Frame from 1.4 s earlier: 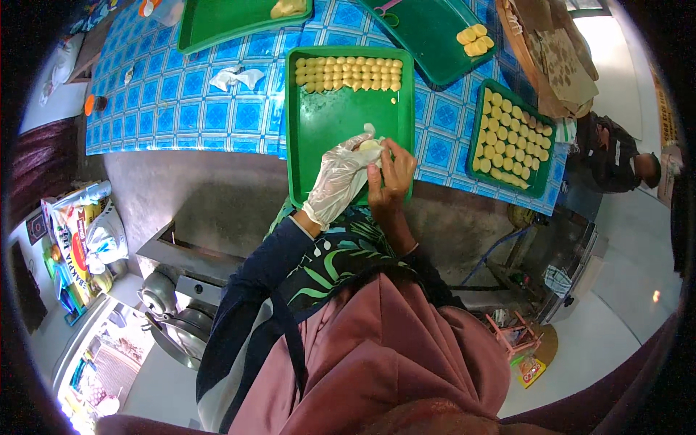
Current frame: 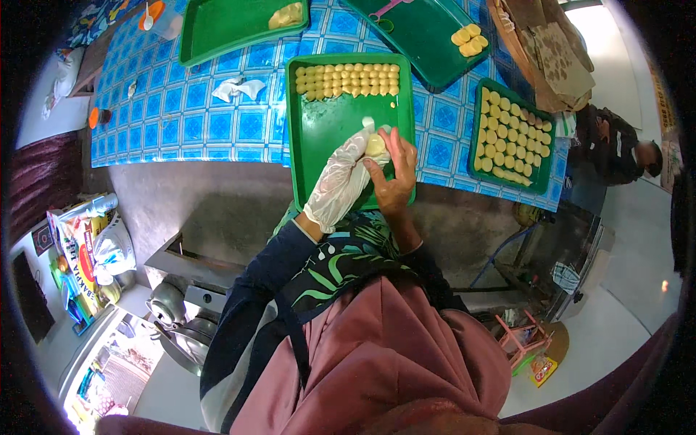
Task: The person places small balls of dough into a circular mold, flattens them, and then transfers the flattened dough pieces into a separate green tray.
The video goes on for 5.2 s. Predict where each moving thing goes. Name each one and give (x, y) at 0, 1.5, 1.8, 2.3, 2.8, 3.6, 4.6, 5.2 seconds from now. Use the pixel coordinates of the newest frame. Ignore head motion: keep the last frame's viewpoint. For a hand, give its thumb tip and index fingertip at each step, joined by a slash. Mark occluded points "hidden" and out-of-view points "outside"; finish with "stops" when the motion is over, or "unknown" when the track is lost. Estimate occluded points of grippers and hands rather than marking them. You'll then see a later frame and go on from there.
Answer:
round pale yellow filled dough piece: (374, 146) (384, 148) (398, 144) (378, 155) (378, 143) (391, 150) (519, 168) (533, 172)
left hand: (357, 138)/(373, 127) (370, 134)/(381, 125) (343, 123)/(357, 121) (359, 128)/(383, 111) (359, 128)/(382, 118) (393, 134)/(394, 109) (369, 110)/(387, 105) (362, 116)/(393, 102)
right hand: (362, 162)/(390, 128) (368, 158)/(395, 118) (396, 147)/(409, 118) (389, 138)/(397, 101) (391, 154)/(399, 126) (398, 154)/(398, 139) (522, 171)/(524, 166) (425, 144)/(413, 138)

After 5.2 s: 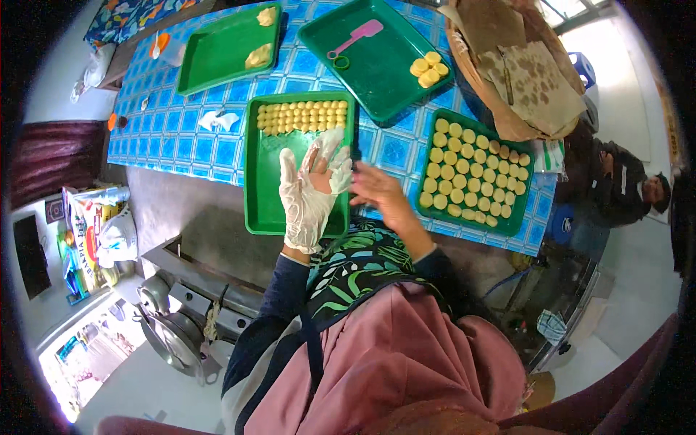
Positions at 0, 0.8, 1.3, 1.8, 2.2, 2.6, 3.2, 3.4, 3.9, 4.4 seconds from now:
pale dough wrapper piece: hidden hidden (277, 116) (319, 164) (313, 168) (313, 168) (313, 168) (314, 165) (309, 167) (298, 167)
left hand: (282, 152)/(323, 137) (273, 170)/(301, 163) (255, 186)/(274, 186) (296, 187)/(296, 166) (301, 190)/(304, 173) (294, 194)/(285, 168) (312, 182)/(307, 153) (309, 181)/(305, 153) (301, 188)/(300, 161) (289, 187)/(276, 163)
right hand: (359, 178)/(353, 172) (271, 107)/(269, 107) (277, 127)/(272, 122) (318, 166)/(317, 156) (323, 152)/(307, 136) (310, 137)/(283, 122) (332, 172)/(315, 158) (338, 173)/(318, 156) (338, 177)/(315, 157) (309, 141)/(285, 123)

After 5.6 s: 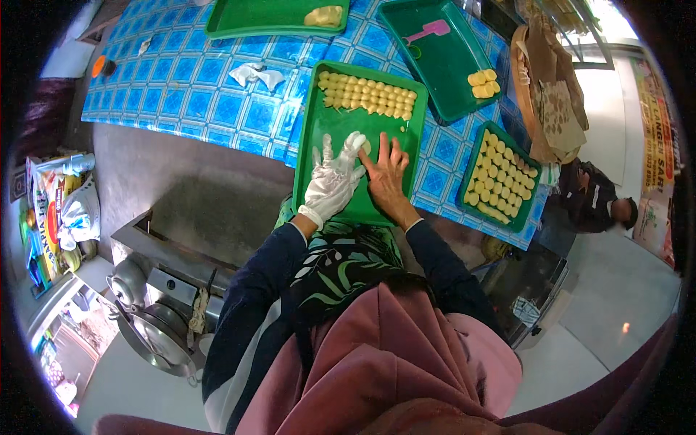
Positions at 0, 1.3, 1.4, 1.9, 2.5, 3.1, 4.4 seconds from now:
yellow filling disc: hidden (474, 81) (468, 81) (405, 114) (356, 148) (353, 148) (367, 138)
left hand: (357, 171)/(361, 139) (341, 167)/(336, 157) (343, 161)/(337, 159) (345, 151)/(337, 152) (344, 151)/(338, 152) (338, 148)/(337, 149) (369, 145)/(366, 137)
right hand: (378, 170)/(361, 148) (475, 85)/(476, 70) (473, 82)/(473, 71) (407, 121)/(406, 111) (360, 152)/(364, 142) (351, 154)/(354, 144) (377, 156)/(376, 142)

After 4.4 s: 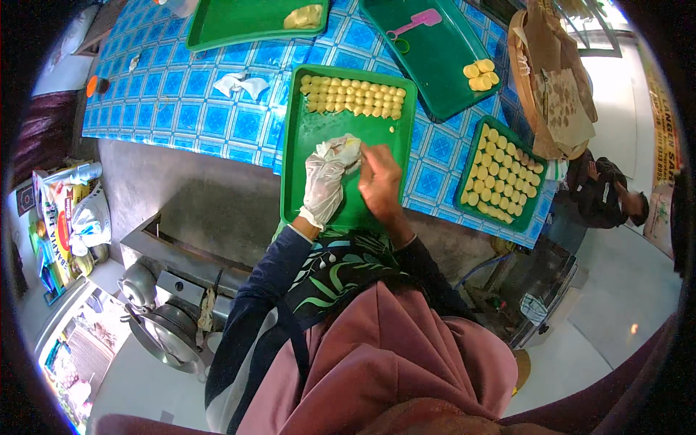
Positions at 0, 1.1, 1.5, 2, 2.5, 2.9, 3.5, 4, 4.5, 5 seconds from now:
pale dough wrapper piece: (350, 146) (359, 170) (359, 177) (358, 179) (362, 177) (366, 180) (372, 182) (377, 184) (373, 179) (398, 176)
yellow filling disc: (351, 142) (359, 168) (359, 175) (359, 178) (362, 175) (366, 178) (374, 181) hidden hidden hidden
left hand: (353, 150)/(351, 141) (364, 179)/(348, 131) (363, 186)/(347, 135) (361, 185)/(342, 132) (365, 186)/(365, 162) (368, 189)/(369, 158) (376, 192)/(374, 153) (375, 184)/(377, 155) (368, 173)/(375, 156) (397, 171)/(402, 154)
right hand: (365, 159)/(363, 144) (382, 159)/(380, 157) (375, 165)/(372, 160) (367, 177)/(364, 176) (373, 176)/(369, 171) (376, 183)/(374, 175) (382, 177)/(377, 172) (387, 187)/(386, 171) (380, 178)/(375, 164) (403, 179)/(406, 162)

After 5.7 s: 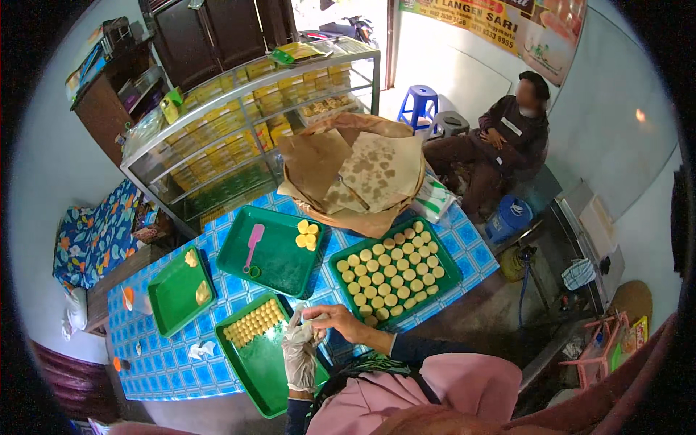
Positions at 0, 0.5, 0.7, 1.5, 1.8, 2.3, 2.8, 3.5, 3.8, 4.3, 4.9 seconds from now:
pale dough wrapper piece: (311, 326) (312, 326) (305, 328) (272, 347) (270, 350) (273, 344) (275, 347) (288, 337) (299, 328) (308, 333) (289, 346)
left hand: (308, 328)/(305, 310) (307, 328)/(306, 314) (296, 330)/(296, 318) (268, 352)/(266, 339) (257, 352)/(259, 345) (262, 345)/(266, 339) (272, 346)/(273, 340) (279, 340)/(279, 327) (291, 331)/(292, 319) (308, 336)/(305, 326) (285, 350)/(285, 338)
right hand: (314, 324)/(305, 321) (311, 326)/(304, 321) (302, 328)/(293, 322) (277, 349)/(271, 339) (272, 347)/(268, 341) (277, 341)/(276, 338) (280, 347)/(275, 345) (294, 338)/(285, 330) (300, 326)/(294, 320) (308, 333)/(306, 324) (294, 344)/(287, 338)

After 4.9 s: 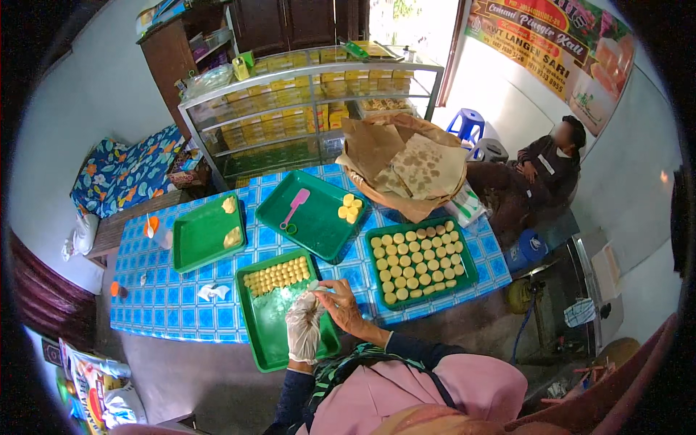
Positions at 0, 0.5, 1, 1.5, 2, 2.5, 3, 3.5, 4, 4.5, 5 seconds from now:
pale dough wrapper piece: (314, 298) (300, 306) (324, 281) (307, 303) (335, 295) (351, 290) (352, 283) (349, 297) (346, 305) (353, 310) (340, 303)
left hand: (310, 299)/(312, 289) (296, 307)/(301, 293) (268, 295)/(297, 285) (298, 304)/(308, 294) (324, 297)/(326, 284) (346, 294)/(345, 284) (349, 281)/(344, 272) (348, 300)/(345, 285) (343, 307)/(342, 294) (345, 305)/(342, 290) (312, 287)/(338, 278)
right hand: (320, 296)/(313, 291) (305, 310)/(302, 298) (329, 283)/(332, 271) (318, 309)/(319, 293) (334, 305)/(339, 292) (351, 297)/(355, 286) (363, 285)/(359, 277) (356, 298)/(352, 290) (354, 307)/(348, 299) (355, 305)/(347, 299) (349, 318)/(333, 302)

